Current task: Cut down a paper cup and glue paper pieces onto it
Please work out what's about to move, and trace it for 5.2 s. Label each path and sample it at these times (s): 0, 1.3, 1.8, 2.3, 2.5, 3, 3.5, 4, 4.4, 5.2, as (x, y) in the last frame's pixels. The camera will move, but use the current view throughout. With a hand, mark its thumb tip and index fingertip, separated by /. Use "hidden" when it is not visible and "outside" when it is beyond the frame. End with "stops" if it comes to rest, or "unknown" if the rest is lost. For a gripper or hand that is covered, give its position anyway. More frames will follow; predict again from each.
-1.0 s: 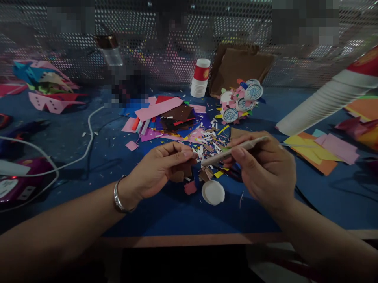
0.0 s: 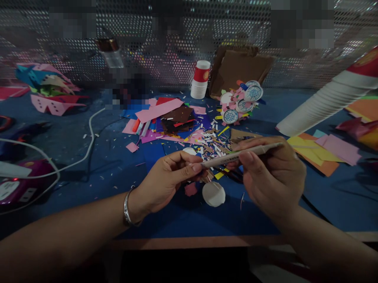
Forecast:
white pen with translucent end: (241, 155) (222, 137) (247, 157) (247, 190) (246, 190) (244, 192) (243, 191) (244, 190) (247, 191) (246, 193)
left hand: (207, 164)/(199, 163) (195, 148)/(187, 147) (201, 162)/(197, 156) (207, 170)/(198, 160) (208, 172)/(199, 166) (208, 173)/(202, 167) (206, 172)/(203, 167) (204, 173)/(204, 167) (204, 172)/(202, 166) (205, 173)/(202, 163)
right hand: (236, 154)/(242, 151) (221, 155)/(223, 138) (230, 145)/(234, 139) (215, 175)/(212, 173) (215, 176)/(211, 173) (214, 177)/(211, 177) (217, 175)/(212, 175) (219, 174)/(213, 173) (221, 173)/(214, 174) (219, 175)/(213, 176)

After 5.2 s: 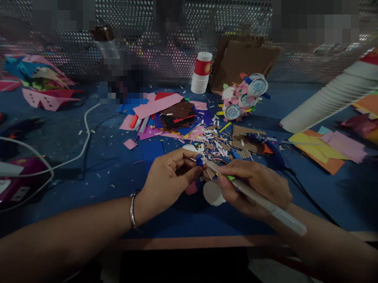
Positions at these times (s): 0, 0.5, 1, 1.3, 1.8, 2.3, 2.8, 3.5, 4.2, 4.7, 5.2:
white pen with translucent end: (250, 193) (250, 197) (253, 176) (252, 180) (256, 174) (262, 191) hidden hidden hidden hidden hidden
small dark blue paper piece: (200, 161) (201, 163) (195, 157) (194, 158) (196, 158) (196, 156) (198, 158) (218, 155) (217, 158) (215, 160) (207, 164)
left hand: (206, 171)/(203, 161) (207, 172)/(203, 162) (202, 166)/(192, 153) (200, 165)/(191, 153) (201, 167)/(193, 153) (201, 166)/(193, 151) (205, 168)/(196, 151) (196, 172)/(198, 169) (196, 166)/(193, 167) (189, 152)/(188, 147) (209, 160)/(200, 154)
right hand: (220, 174)/(215, 175) (220, 176)/(214, 178) (228, 160)/(224, 156) (247, 172)/(232, 163) (261, 171)/(245, 165) (250, 167)/(239, 162) (212, 168)/(207, 161) (220, 161)/(225, 167) (218, 164)/(224, 170) (217, 166)/(222, 172) (212, 171)/(213, 175)

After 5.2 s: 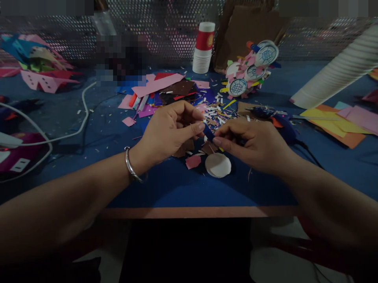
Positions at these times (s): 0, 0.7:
left hand: (210, 127)/(201, 121) (201, 122)/(196, 117)
right hand: (214, 140)/(214, 146) (215, 137)/(215, 132)

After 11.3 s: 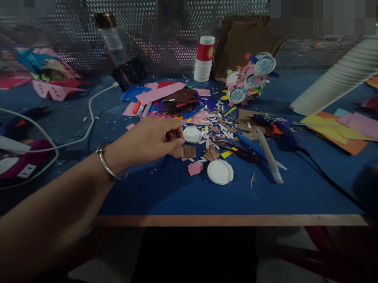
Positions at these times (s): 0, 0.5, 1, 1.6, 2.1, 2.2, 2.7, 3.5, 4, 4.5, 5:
small dark blue paper piece: hidden hidden (244, 154) (209, 121) (192, 113) (193, 113) (195, 113) (181, 103) (179, 98) (178, 96) (176, 95)
left hand: (181, 142)/(178, 144) (185, 140)/(183, 142) (210, 151)/(210, 140) (204, 117)/(206, 109) (193, 122)/(188, 107) (193, 122)/(188, 108) (197, 121)/(191, 121) (181, 108)/(179, 110) (180, 103)/(177, 107) (182, 99)/(176, 105) (181, 101)/(175, 105)

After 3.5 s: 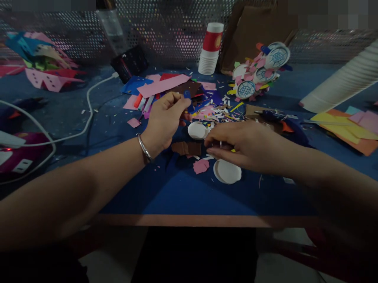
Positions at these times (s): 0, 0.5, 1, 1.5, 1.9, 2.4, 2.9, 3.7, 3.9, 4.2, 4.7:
small dark blue paper piece: (187, 96) (185, 91) (184, 89) (183, 87) (185, 88) (186, 89) (191, 95) (194, 136) hidden hidden hidden
left hand: (186, 102)/(185, 104) (185, 97)/(183, 100) (188, 92)/(182, 98) (187, 94)/(181, 98) (191, 94)/(182, 99) (186, 96)/(182, 99) (191, 103)/(187, 104) (190, 139)/(190, 138) (190, 140)/(190, 138) (191, 141)/(191, 140) (191, 127)/(190, 124)
right hand: (211, 149)/(207, 149) (185, 154)/(179, 150) (182, 151)/(177, 156) (243, 134)/(237, 136) (242, 156)/(239, 157) (236, 157)/(245, 163) (235, 140)/(240, 148) (239, 137)/(244, 140) (239, 136)/(242, 140) (240, 135)/(242, 139) (247, 125)/(249, 131)

